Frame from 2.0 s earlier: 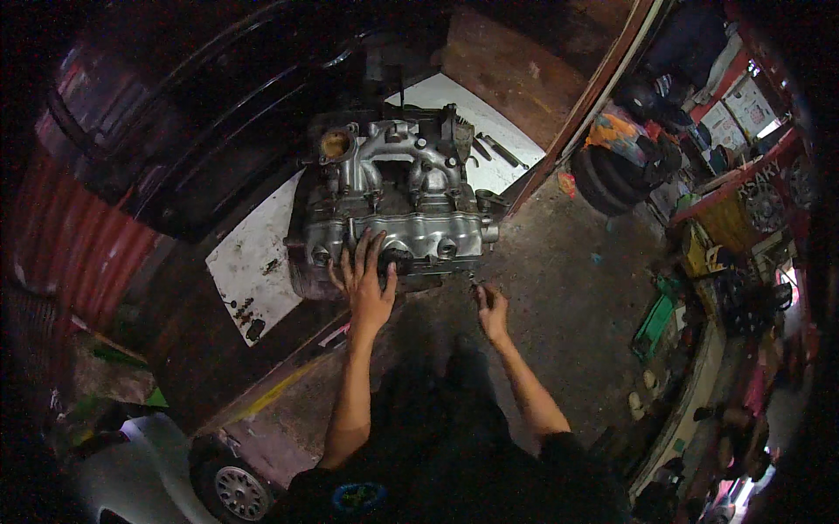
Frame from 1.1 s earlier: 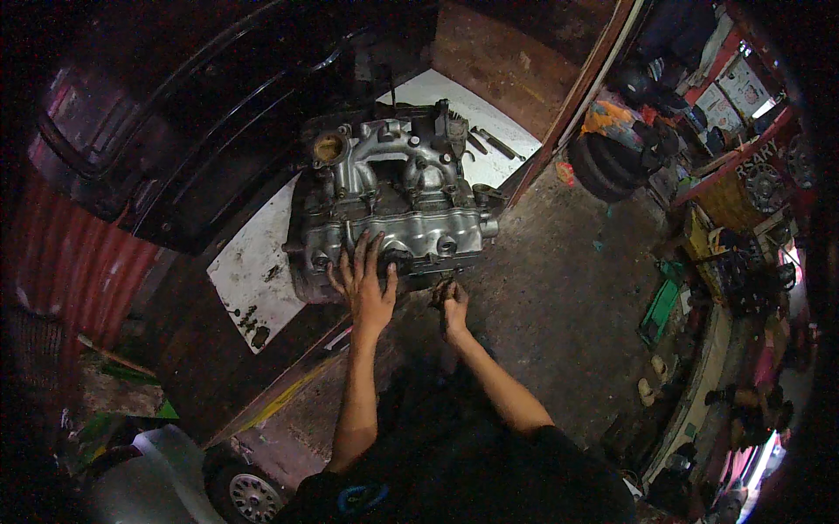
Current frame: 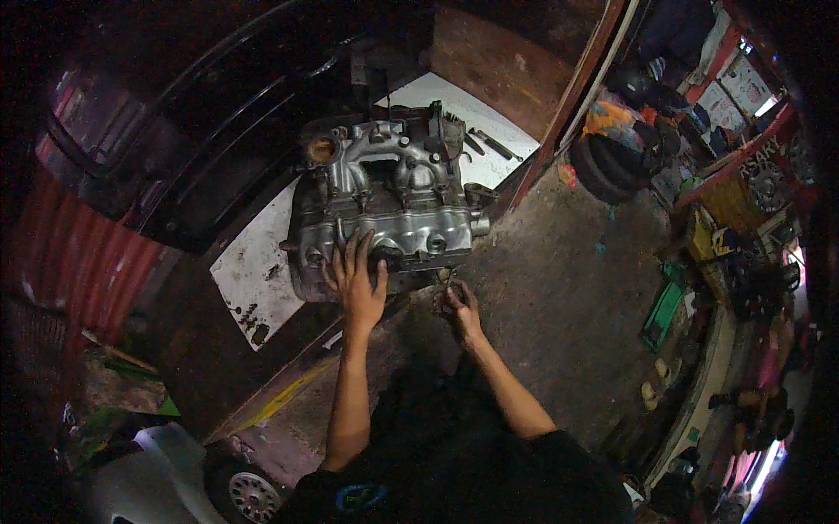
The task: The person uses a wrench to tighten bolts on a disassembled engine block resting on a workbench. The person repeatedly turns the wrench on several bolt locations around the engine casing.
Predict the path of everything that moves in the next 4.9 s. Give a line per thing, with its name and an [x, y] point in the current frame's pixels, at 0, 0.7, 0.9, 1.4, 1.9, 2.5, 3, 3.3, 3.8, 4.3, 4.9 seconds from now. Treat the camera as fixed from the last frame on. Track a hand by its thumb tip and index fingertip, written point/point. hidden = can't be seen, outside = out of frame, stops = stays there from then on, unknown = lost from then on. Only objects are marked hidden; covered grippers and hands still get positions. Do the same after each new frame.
small metal wrench: [444, 290] [435, 283] [443, 283] [490, 284] [440, 286] [443, 285] [489, 275] [450, 300] [435, 286] [480, 264] [445, 292]
right hand: [449, 290]/[452, 279] [441, 279]/[439, 273] [446, 282]/[448, 274] [491, 292]/[486, 278] [445, 285]/[443, 279] [444, 281]/[444, 277] [489, 286]/[484, 271] [453, 291]/[451, 289] [441, 283]/[438, 280] [480, 279]/[481, 262] [450, 290]/[446, 290]

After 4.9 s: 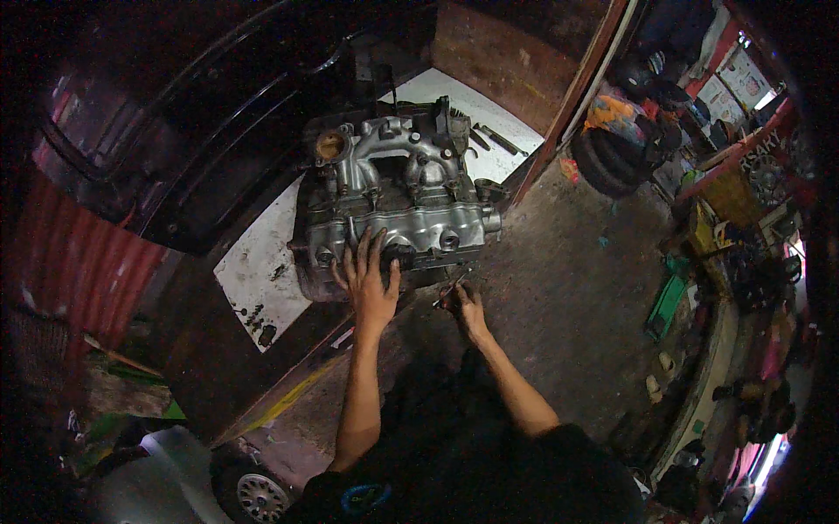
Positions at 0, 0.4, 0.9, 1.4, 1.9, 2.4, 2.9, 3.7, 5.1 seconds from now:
small metal wrench: [451, 288] [447, 282] [441, 277] [492, 249] [450, 287] [437, 280] [488, 262] [447, 286] [450, 292]
right hand: [456, 286]/[452, 286] [452, 279]/[447, 277] [443, 276]/[439, 277] [497, 265]/[492, 243] [454, 286]/[455, 280] [445, 276]/[443, 274] [488, 271]/[486, 261] [455, 279]/[454, 276] [455, 284]/[459, 279]

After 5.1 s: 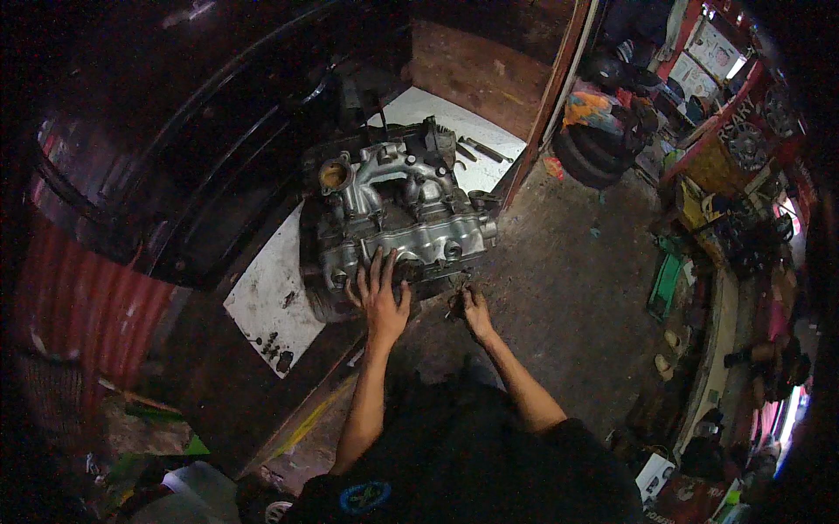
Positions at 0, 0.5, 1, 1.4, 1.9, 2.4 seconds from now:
small metal wrench: [458, 300] [449, 286] [496, 268] [459, 299] [453, 285] [475, 281]
right hand: [462, 292]/[464, 287] [456, 283]/[453, 279] [490, 282]/[494, 268] [466, 290]/[460, 293] [460, 282]/[451, 281] [469, 288]/[473, 273]

